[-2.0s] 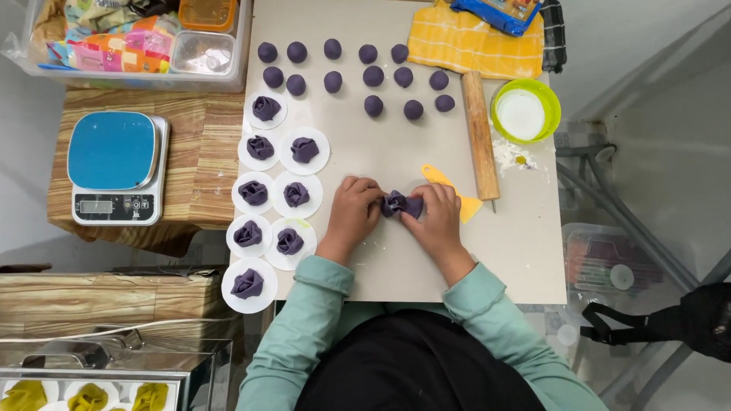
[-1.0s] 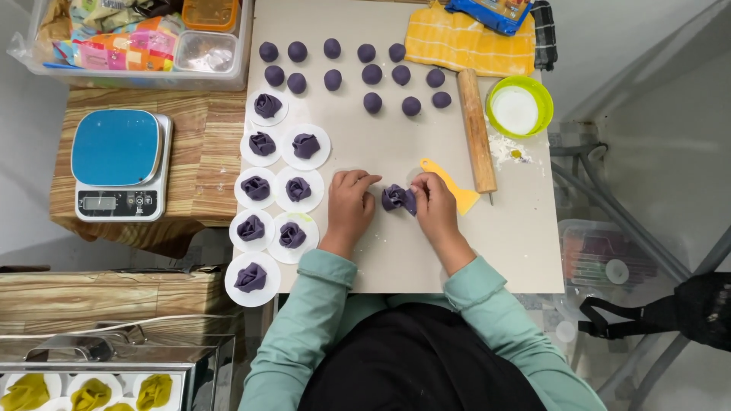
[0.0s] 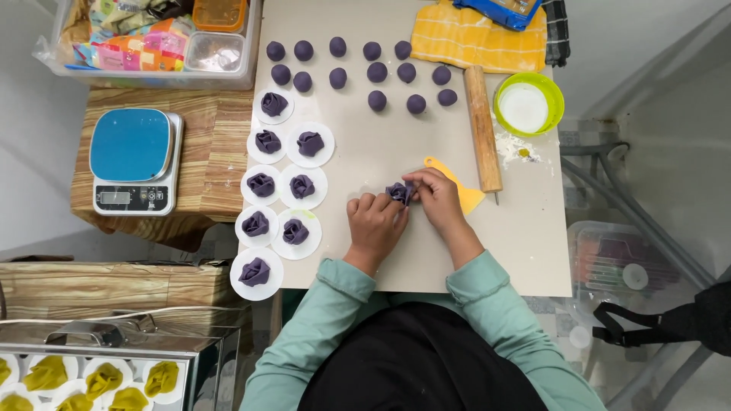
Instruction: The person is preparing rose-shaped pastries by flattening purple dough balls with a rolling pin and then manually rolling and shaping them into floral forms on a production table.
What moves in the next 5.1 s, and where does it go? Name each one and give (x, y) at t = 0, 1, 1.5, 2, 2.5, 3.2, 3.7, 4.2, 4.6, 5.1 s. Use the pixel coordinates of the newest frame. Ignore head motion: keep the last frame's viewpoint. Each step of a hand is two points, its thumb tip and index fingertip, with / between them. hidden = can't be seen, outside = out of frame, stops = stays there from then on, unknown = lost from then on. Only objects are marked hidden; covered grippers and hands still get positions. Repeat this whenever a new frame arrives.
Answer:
left hand: (403, 207)/(398, 211) (399, 208)/(386, 207) (401, 210)/(389, 190) (403, 212)/(388, 175) stops
right hand: (416, 180)/(404, 176) (408, 177)/(401, 179) (418, 184)/(401, 171) (423, 187)/(401, 170) (427, 183)/(411, 165) (422, 214)/(403, 195) (416, 215)/(398, 198) (538, 111)/(543, 96) (528, 114)/(543, 100) (542, 109)/(545, 110)

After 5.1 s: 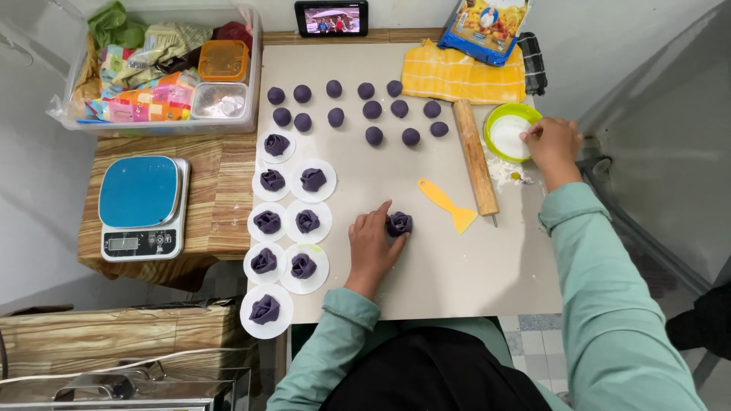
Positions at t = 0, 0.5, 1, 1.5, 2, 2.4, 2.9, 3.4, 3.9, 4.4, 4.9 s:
purple dough rose: (399, 224) (398, 224) (398, 223) (398, 224) (397, 222) (397, 221) (399, 221) (398, 222) (393, 225) (374, 195) (379, 194)
round white paper liner: (511, 136) (518, 128) (517, 129) (491, 123) (381, 182) stops
yellow plastic scraper: (449, 205) (449, 205) (449, 205) (449, 205) (449, 205) (444, 207) (451, 204) (435, 199) (416, 205) (422, 192) (425, 195)
left hand: (405, 237)/(389, 203) (404, 236)/(388, 202) (404, 238)/(388, 203) (400, 239)/(388, 205) (395, 237)/(385, 204) (397, 238)/(385, 205) (398, 241)/(380, 210) (399, 239)/(388, 217) (399, 241)/(387, 218) (388, 208)/(368, 192) (385, 208)/(371, 191)
right hand: (527, 134)/(530, 135) (540, 119)/(547, 117) (527, 134)/(535, 126) (493, 129)/(496, 128) (395, 179)/(397, 162) (424, 210)/(423, 186) (437, 204)/(445, 198) (434, 189)/(442, 189) (410, 201)/(417, 200) (423, 178)/(428, 176) (422, 182)/(430, 178)

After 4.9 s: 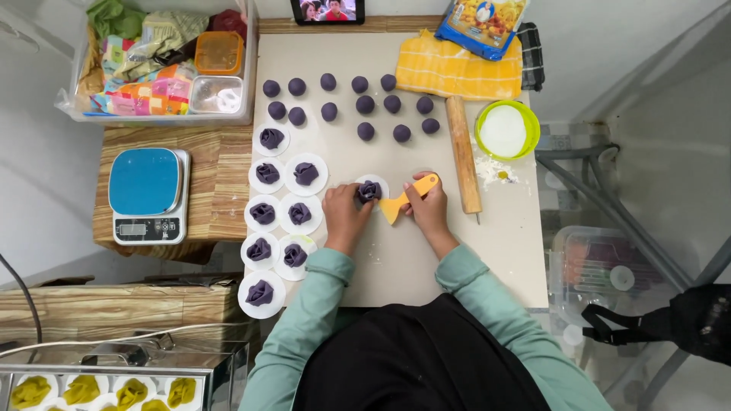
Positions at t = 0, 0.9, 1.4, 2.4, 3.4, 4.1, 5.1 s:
purple dough rose: (369, 191) (343, 149) (311, 132) (306, 128) stops
round white paper liner: (370, 192) (342, 152) (311, 135) (308, 128) stops
yellow plastic scraper: (408, 198) (419, 199) (417, 199) (416, 197) (415, 197) (441, 201) (494, 225)
purple dough ball: (297, 115) (297, 115) (297, 115) hidden hidden (363, 207) (385, 230)
left hand: (374, 204)/(361, 188) (384, 191)/(349, 164) (358, 158)/(318, 147) (303, 121)/(293, 109) (279, 108)/(277, 111) (377, 208)/(375, 201) (391, 227)/(385, 224)
right hand: (408, 183)/(417, 178) (427, 185)/(432, 182) (425, 185)/(429, 181) (423, 184)/(426, 181) (420, 185)/(424, 183) (449, 196)/(454, 192) (386, 236)/(385, 238)

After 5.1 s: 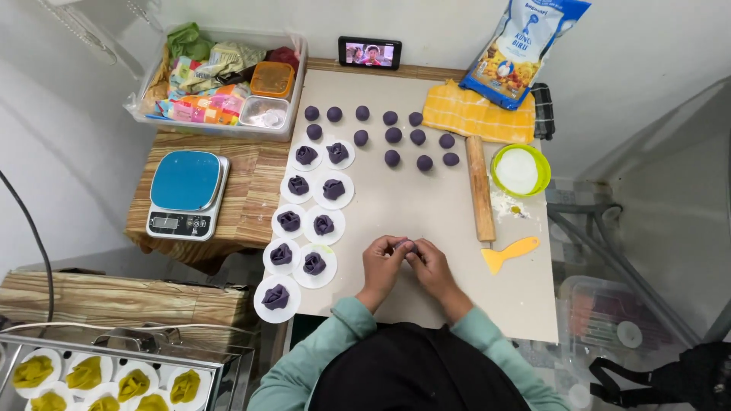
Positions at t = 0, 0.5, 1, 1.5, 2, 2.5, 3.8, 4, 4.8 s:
purple dough ball: (405, 247) (399, 256) (398, 260) (407, 230) (411, 225) (405, 225) (398, 224) (402, 226) (397, 236)
left hand: (413, 242)/(407, 240) (406, 252)/(397, 262) (407, 254)/(397, 265) (411, 232)/(400, 244) (413, 212)/(403, 230) (410, 211)/(403, 218) (379, 202)/(394, 217) (400, 203)/(391, 223) (395, 203)/(385, 224)
right hand: (406, 251)/(405, 254) (404, 261)/(406, 263) (402, 254)/(409, 269) (410, 228)/(410, 238) (416, 214)/(416, 230) (400, 223)/(410, 231) (399, 226)/(400, 228) (399, 227)/(402, 228) (386, 241)/(395, 235)

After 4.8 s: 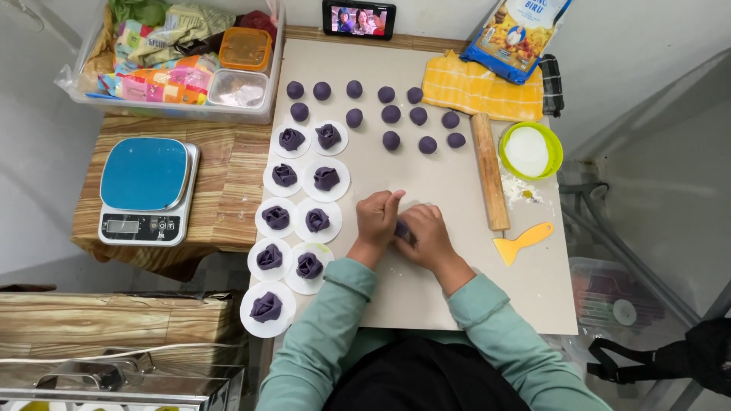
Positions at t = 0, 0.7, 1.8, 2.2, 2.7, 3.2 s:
purple dough ball: (402, 229) (420, 208) (412, 212) stops
left hand: (401, 191)/(389, 216) (415, 202)/(414, 204) (418, 215)/(414, 216) (422, 212)/(414, 205) (424, 215)/(417, 207) (412, 203)/(406, 206)
right hand: (389, 235)/(398, 228) (425, 201)/(423, 206) (426, 203)/(419, 206) (428, 200)/(424, 202) (429, 201)/(427, 202) (424, 204)/(421, 198)

